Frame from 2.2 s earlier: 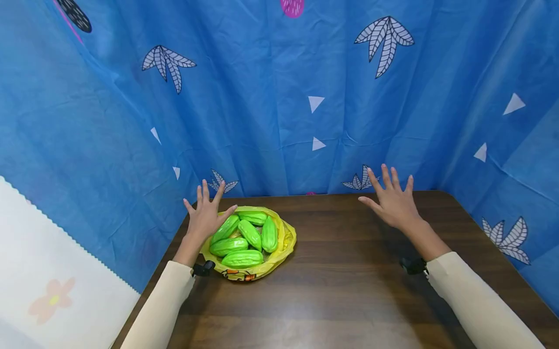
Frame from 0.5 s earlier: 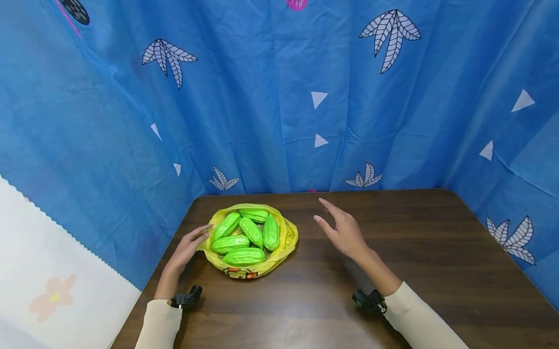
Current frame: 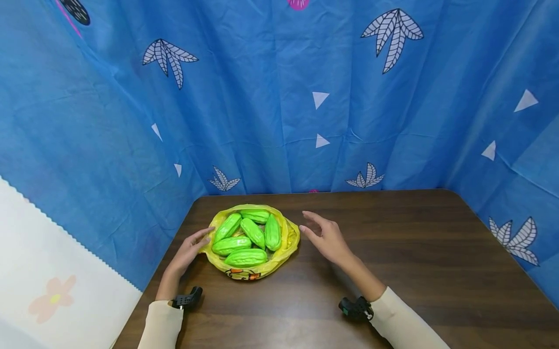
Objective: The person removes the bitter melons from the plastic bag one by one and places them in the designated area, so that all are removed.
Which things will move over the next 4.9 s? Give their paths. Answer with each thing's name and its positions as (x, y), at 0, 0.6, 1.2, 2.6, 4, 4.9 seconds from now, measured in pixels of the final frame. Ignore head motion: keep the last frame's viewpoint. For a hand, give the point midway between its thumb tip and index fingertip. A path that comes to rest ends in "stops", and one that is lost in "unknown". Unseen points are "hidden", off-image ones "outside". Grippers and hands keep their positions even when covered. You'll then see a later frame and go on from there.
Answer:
right hand: (301, 222) (286, 226) (278, 229) (270, 235) (277, 235) (280, 235)

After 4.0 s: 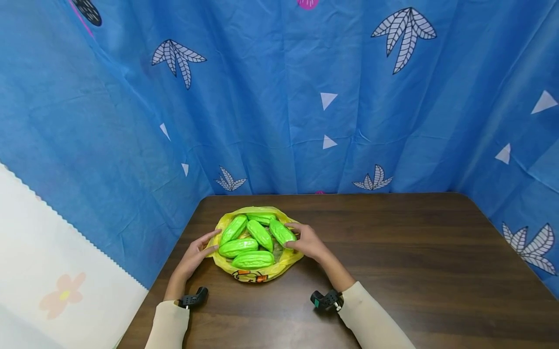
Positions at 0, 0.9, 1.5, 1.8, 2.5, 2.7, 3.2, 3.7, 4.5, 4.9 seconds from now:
green bitter melon: (282, 233) (282, 233) (285, 233) (289, 230) (299, 224) (304, 222) (316, 218) (326, 217) (336, 219) (335, 221)
right hand: (283, 237) (286, 236) (291, 232) (295, 229) (310, 222) (315, 221) (328, 217) (339, 218) (349, 219) (347, 220)

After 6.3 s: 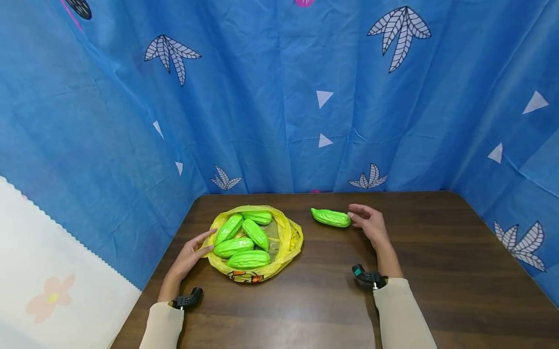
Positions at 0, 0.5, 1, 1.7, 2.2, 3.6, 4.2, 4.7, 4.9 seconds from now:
right hand: (351, 210) (351, 201) (338, 198) (301, 222) (278, 239) (259, 256) (259, 261) stops

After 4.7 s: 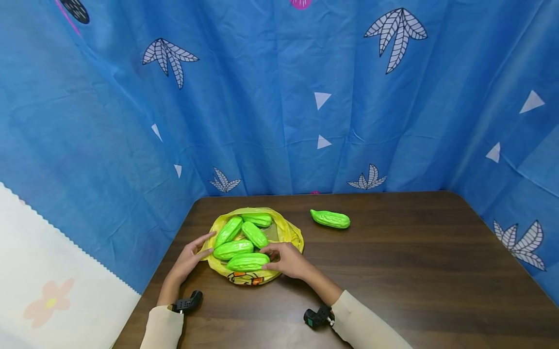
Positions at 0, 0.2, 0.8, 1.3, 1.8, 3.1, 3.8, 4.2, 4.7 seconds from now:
green bitter melon: (249, 262) (249, 262) (249, 262) (250, 260) (253, 254) (283, 243) (301, 241) (308, 241) (316, 241)
right hand: (259, 263) (259, 264) (259, 263) (260, 259) (263, 252) (298, 241) (317, 242) (325, 243) (333, 243)

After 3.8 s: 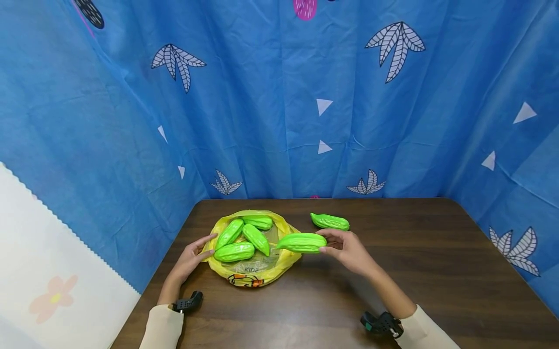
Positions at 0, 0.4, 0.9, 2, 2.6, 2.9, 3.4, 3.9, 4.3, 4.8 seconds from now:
green bitter melon: (302, 242) (309, 242) (317, 242) (330, 238) (335, 237) (337, 237) (342, 238) stops
right hand: (317, 244) (325, 245) (333, 245) (346, 242) (351, 240) (353, 241) (358, 241) stops

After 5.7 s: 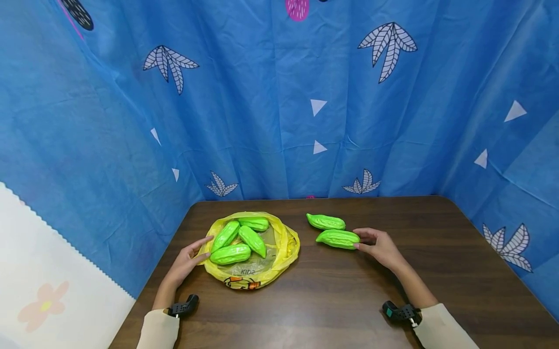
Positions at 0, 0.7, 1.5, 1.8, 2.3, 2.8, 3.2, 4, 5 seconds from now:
right hand: (355, 240) (356, 231) (324, 247) (308, 254) (290, 255) (275, 257) (265, 256) (256, 247) (240, 250)

